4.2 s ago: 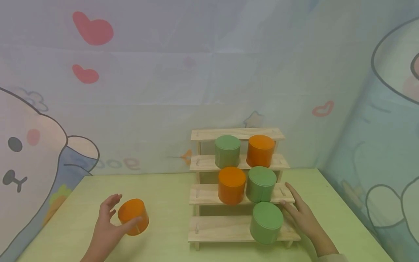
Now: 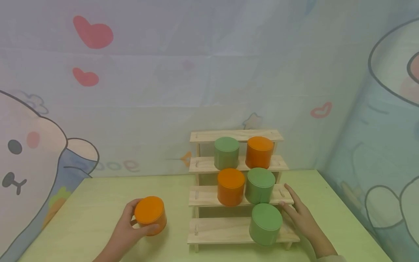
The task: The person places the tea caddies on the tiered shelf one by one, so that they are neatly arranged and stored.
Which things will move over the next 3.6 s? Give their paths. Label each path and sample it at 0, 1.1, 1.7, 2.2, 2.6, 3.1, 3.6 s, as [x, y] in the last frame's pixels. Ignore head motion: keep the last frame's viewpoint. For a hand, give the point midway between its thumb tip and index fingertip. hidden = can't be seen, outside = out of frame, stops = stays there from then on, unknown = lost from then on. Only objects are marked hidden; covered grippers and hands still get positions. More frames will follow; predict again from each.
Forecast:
orange tea caddy: [151, 215] [182, 223] [201, 222] [216, 224] [225, 225] [231, 224] [234, 224]
left hand: [154, 206] [185, 214] [203, 213] [217, 216] [225, 216] [230, 214] [233, 214]

